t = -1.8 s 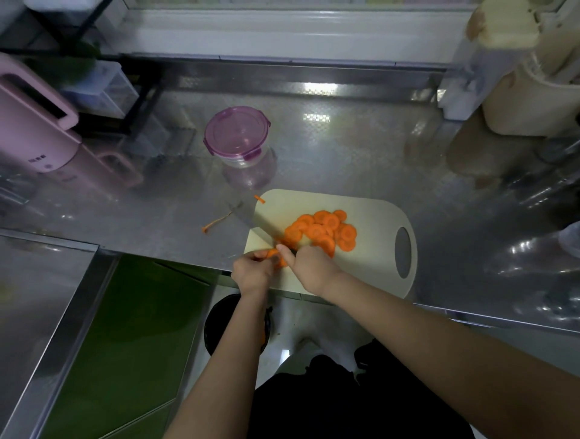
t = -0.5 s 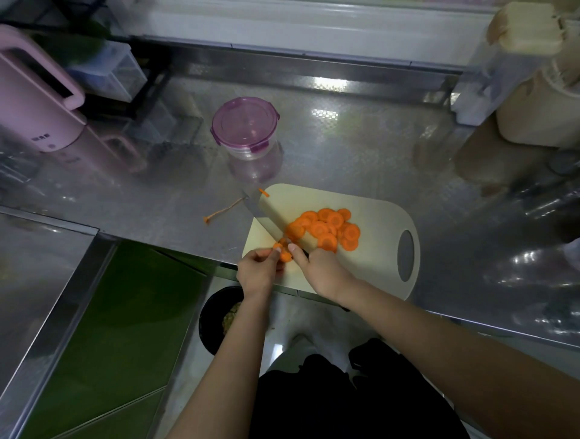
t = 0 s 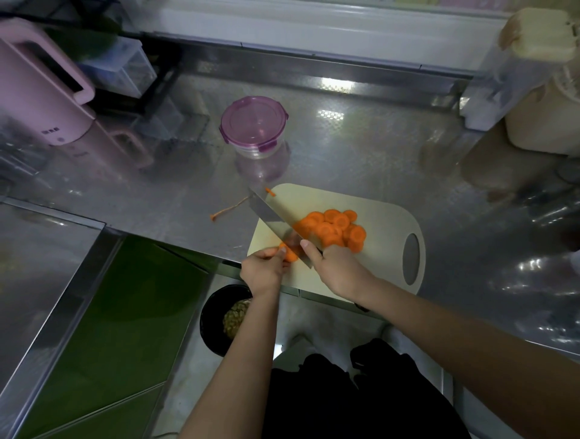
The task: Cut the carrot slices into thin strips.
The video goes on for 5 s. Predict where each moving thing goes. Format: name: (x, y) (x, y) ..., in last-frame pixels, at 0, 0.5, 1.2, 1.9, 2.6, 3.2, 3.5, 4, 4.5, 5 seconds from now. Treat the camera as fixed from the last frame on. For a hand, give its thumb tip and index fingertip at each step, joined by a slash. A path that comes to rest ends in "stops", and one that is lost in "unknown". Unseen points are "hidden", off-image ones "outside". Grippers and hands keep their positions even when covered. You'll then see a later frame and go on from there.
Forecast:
left hand: (286, 248)/(286, 252) (282, 248)/(282, 251) (284, 246)/(284, 248) (284, 243)/(285, 249) (280, 251)/(286, 250) (278, 250)/(281, 249) (280, 250)/(286, 251) (281, 248)/(283, 250) (280, 248)/(285, 250) (275, 252)/(277, 256)
right hand: (303, 241)/(304, 246) (306, 248)/(308, 227) (304, 246)/(304, 229) (305, 245)/(312, 275) (310, 255)/(314, 245) (310, 260)/(310, 233) (290, 240)/(295, 254) (302, 239)/(313, 270) (317, 247)/(321, 217) (299, 242)/(308, 264)

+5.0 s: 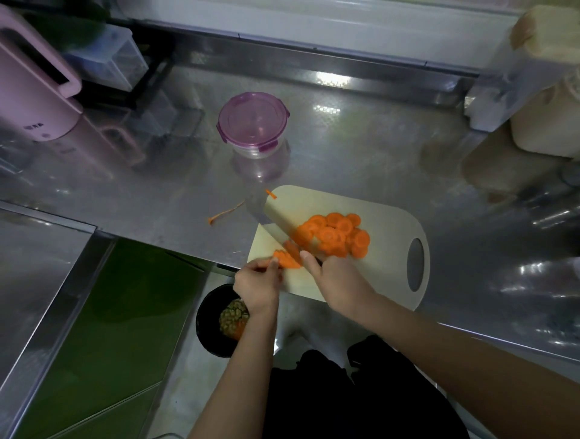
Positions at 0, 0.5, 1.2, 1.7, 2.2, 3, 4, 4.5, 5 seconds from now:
cleaver with black handle: (284, 235) (285, 233) (283, 237) (279, 239) (278, 235) (288, 240) (271, 239) (291, 229) (293, 234)
left hand: (276, 257)/(279, 262) (267, 255)/(270, 260) (287, 257)/(269, 253) (288, 257)/(269, 250) (287, 257)/(272, 251) (287, 256)/(271, 251) (281, 258)/(275, 255) (295, 258)/(280, 256) (288, 258)/(282, 257)
right hand: (302, 249)/(311, 271) (306, 247)/(318, 277) (304, 252)/(315, 281) (303, 255)/(315, 285) (293, 243)/(307, 273) (307, 253)/(315, 273) (287, 255)/(302, 283) (310, 243)/(326, 277) (311, 249)/(308, 261)

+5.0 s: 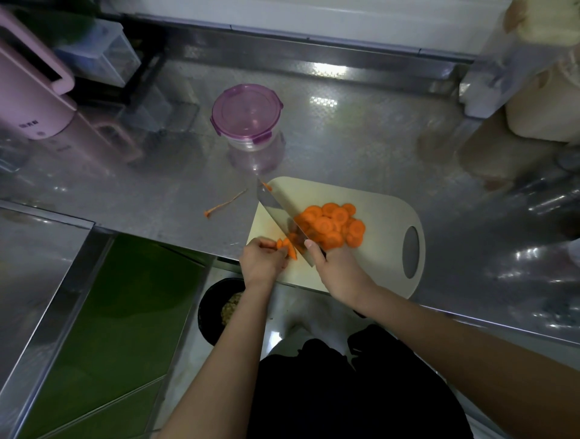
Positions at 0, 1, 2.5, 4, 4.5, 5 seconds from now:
right hand: (306, 238)/(304, 251) (290, 245)/(295, 272) (302, 249)/(306, 261) (302, 248)/(305, 273) (320, 266)/(324, 230) (291, 251)/(296, 259)

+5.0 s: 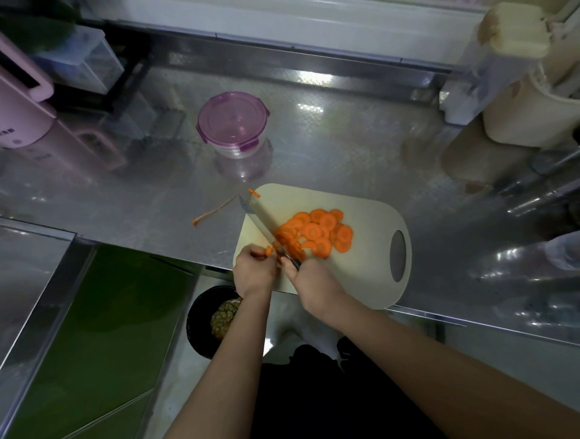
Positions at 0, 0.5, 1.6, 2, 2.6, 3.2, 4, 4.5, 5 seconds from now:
cleaver with black handle: (268, 234) (276, 223) (282, 228) (283, 226) (275, 232) (268, 235) (275, 227) (273, 235) (270, 237)
left hand: (272, 253)/(268, 254) (275, 248)/(268, 255) (269, 248)/(265, 250) (273, 239)/(268, 242) (274, 251)/(271, 254) (275, 255)/(277, 255) (277, 254)/(278, 258) (274, 257)/(278, 258) (274, 260)/(277, 259)
right hand: (280, 258)/(285, 266) (292, 239)/(311, 271) (295, 244)/(313, 278) (298, 242)/(305, 267) (291, 247)/(304, 279) (285, 254)/(292, 268) (295, 241)/(307, 275) (292, 249)/(312, 282) (286, 259)/(289, 266)

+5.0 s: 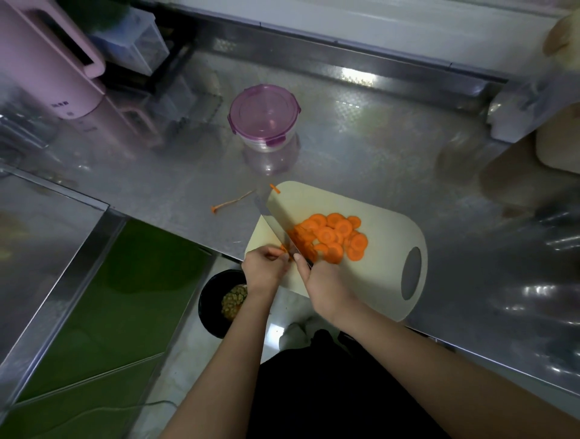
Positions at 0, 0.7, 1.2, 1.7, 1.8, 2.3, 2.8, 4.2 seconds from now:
cleaver with black handle: (283, 235) (295, 228) (308, 243) (315, 286) (315, 284) (309, 273) (298, 271) (318, 264)
bunch of carrot pieces and strips: (290, 249) (295, 256) (302, 256) (328, 257) (326, 253) (299, 245) (296, 245) (296, 239)
left hand: (284, 257)/(287, 257) (283, 253)/(286, 253) (228, 225)/(231, 219) (341, 270)/(340, 253) (336, 263)/(334, 260) (291, 213)/(302, 216) (302, 259)/(305, 254) (288, 228)/(292, 230)
right hand: (294, 259)/(297, 266) (313, 238)/(332, 274) (335, 262)/(349, 254) (343, 289)/(360, 277) (344, 289)/(364, 279) (337, 292)/(366, 278) (331, 293)/(358, 278) (343, 280)/(359, 265)

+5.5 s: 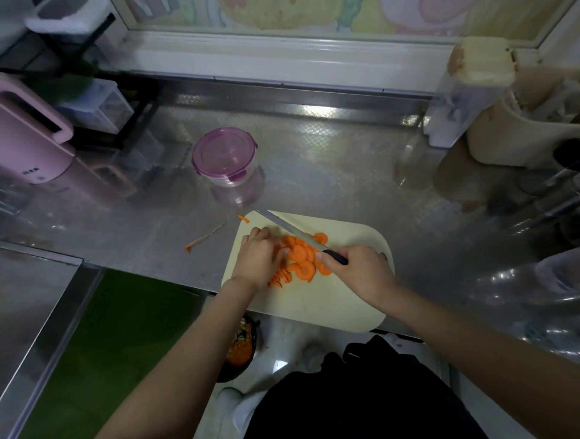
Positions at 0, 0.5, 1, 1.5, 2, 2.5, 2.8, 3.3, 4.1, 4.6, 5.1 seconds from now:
cleaver with black handle: (298, 234) (302, 232) (291, 237) (290, 240) (287, 241) (287, 240) (282, 244) (295, 232) (291, 230) (286, 213) (284, 212)
bunch of carrot pieces and strips: (280, 274) (275, 270) (278, 274) (279, 277) (280, 280) (279, 279) (278, 279) (285, 279) (277, 280) (267, 282) (267, 282)
left hand: (287, 245)/(281, 243) (278, 244)/(265, 242) (273, 285)/(278, 257) (278, 288)/(282, 259) (288, 287)/(279, 265) (286, 262)/(277, 257) (269, 271)/(270, 266) (285, 257)/(282, 251) (276, 273)/(275, 271) (239, 224)/(245, 215) (258, 261)/(263, 258)
right hand: (317, 252)/(349, 274) (320, 251)/(352, 272) (315, 256)/(343, 280) (312, 258)/(342, 280) (308, 262)/(337, 281) (310, 260)/(332, 281) (305, 265)/(324, 284) (311, 252)/(326, 277) (310, 251)/(319, 277) (300, 230)/(302, 256) (301, 230)/(302, 257)

